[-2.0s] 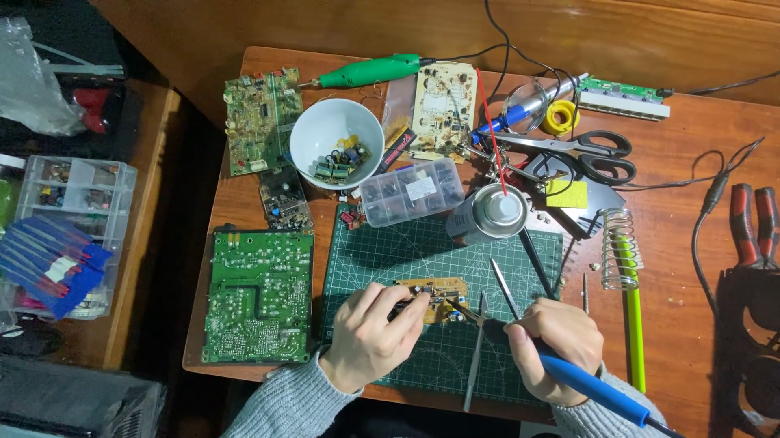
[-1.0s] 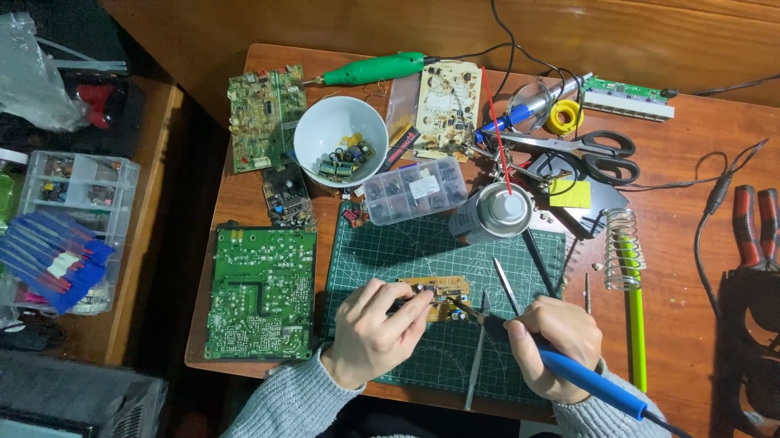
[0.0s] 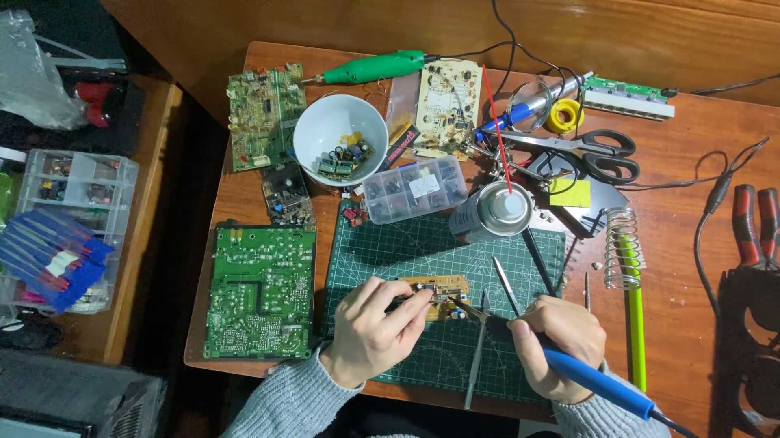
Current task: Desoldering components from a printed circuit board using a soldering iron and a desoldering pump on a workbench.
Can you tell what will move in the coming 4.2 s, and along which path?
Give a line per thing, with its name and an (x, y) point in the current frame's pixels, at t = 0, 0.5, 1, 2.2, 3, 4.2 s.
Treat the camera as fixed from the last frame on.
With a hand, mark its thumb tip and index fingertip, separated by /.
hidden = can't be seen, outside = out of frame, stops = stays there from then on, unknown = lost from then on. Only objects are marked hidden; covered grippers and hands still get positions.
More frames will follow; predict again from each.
blue soldering iron: (556, 361) (554, 359) (556, 361) (580, 360) (564, 370) (562, 372)
right hand: (517, 320)/(522, 345) (514, 319)/(519, 344) (519, 320)/(523, 345) (552, 318)/(547, 336) (530, 332)/(528, 353) (525, 333)/(522, 352)

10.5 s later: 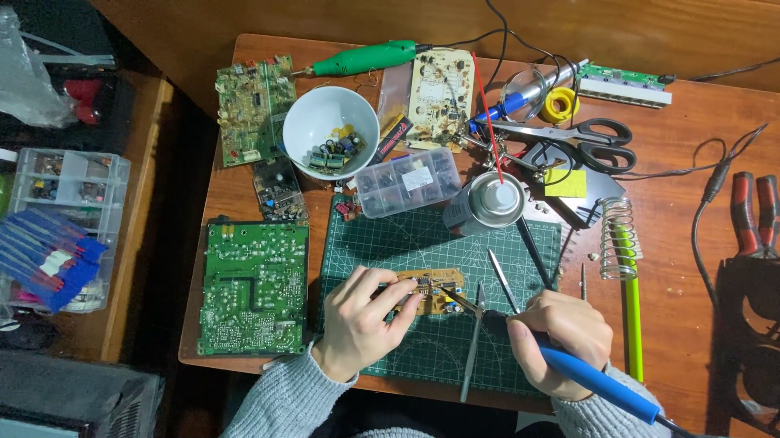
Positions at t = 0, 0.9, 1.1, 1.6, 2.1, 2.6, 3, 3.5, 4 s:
black curved tweezers: (383, 290) (393, 310) stops

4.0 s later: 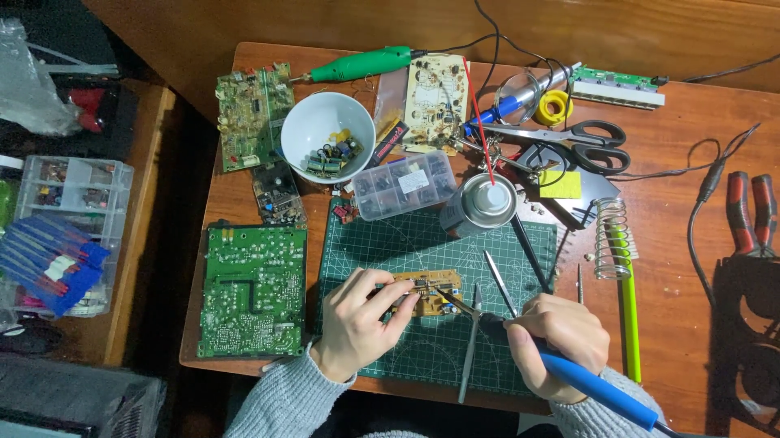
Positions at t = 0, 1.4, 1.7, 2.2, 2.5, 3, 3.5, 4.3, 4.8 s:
blue soldering iron: (548, 361) (549, 361) (552, 362) (579, 373) (580, 373) (577, 372) (598, 365) (595, 370) (592, 369)
left hand: (415, 292)/(409, 286) (415, 291)/(409, 286) (414, 291)/(408, 286) (415, 291)/(409, 288) (414, 290)/(410, 285) (406, 285)/(402, 283) (428, 310)/(408, 301) (437, 331)/(436, 333) (427, 332)/(437, 328)
right hand: (514, 323)/(514, 342) (512, 322)/(513, 339) (516, 325)/(513, 339) (551, 338)/(533, 334) (553, 336)/(535, 338) (547, 334)/(535, 341) (584, 336)/(565, 326) (571, 336)/(556, 331) (568, 334)/(556, 334)

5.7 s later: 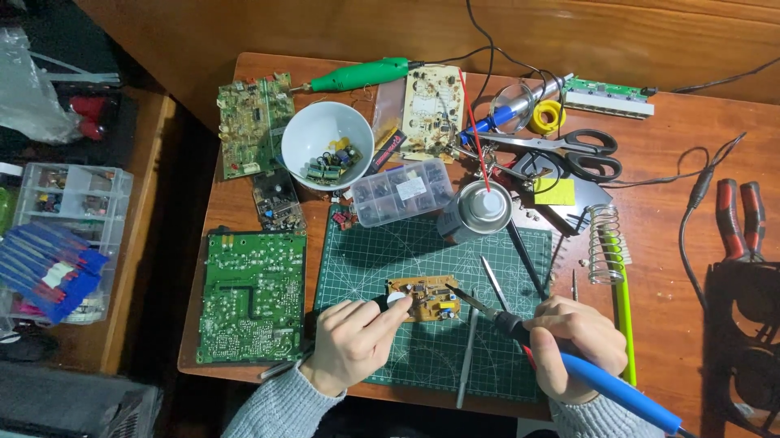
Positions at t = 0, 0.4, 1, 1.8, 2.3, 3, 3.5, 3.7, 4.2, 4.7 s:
blue soldering iron: (567, 363) (561, 359) (547, 347) (548, 351) (547, 350) (542, 341) stops
right hand: (536, 326)/(534, 338) (529, 323)/(528, 337) (514, 310)/(511, 327) (513, 314)/(513, 333) (512, 313)/(511, 332) (509, 306)/(509, 326) stops

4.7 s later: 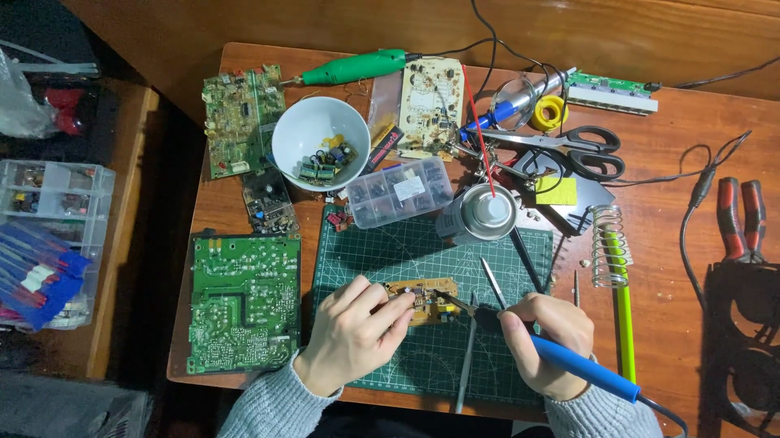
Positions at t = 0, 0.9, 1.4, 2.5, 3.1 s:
blue soldering iron: (540, 347) (541, 352) (542, 355) (558, 358) (569, 369)
small brown circuit board: (422, 302) (422, 302) (421, 304) (421, 304) (395, 317)
black curved tweezers: (381, 305) (379, 308) (395, 314) (395, 311) (398, 290)
left hand: (409, 307)/(408, 299) (408, 308)/(406, 299) (407, 307)/(404, 298) (427, 325)/(397, 293) (398, 296)/(388, 278)
right hand: (506, 312)/(507, 331) (507, 315)/(510, 334) (507, 318)/(507, 335) (526, 320)/(523, 337) (538, 327)/(538, 344)

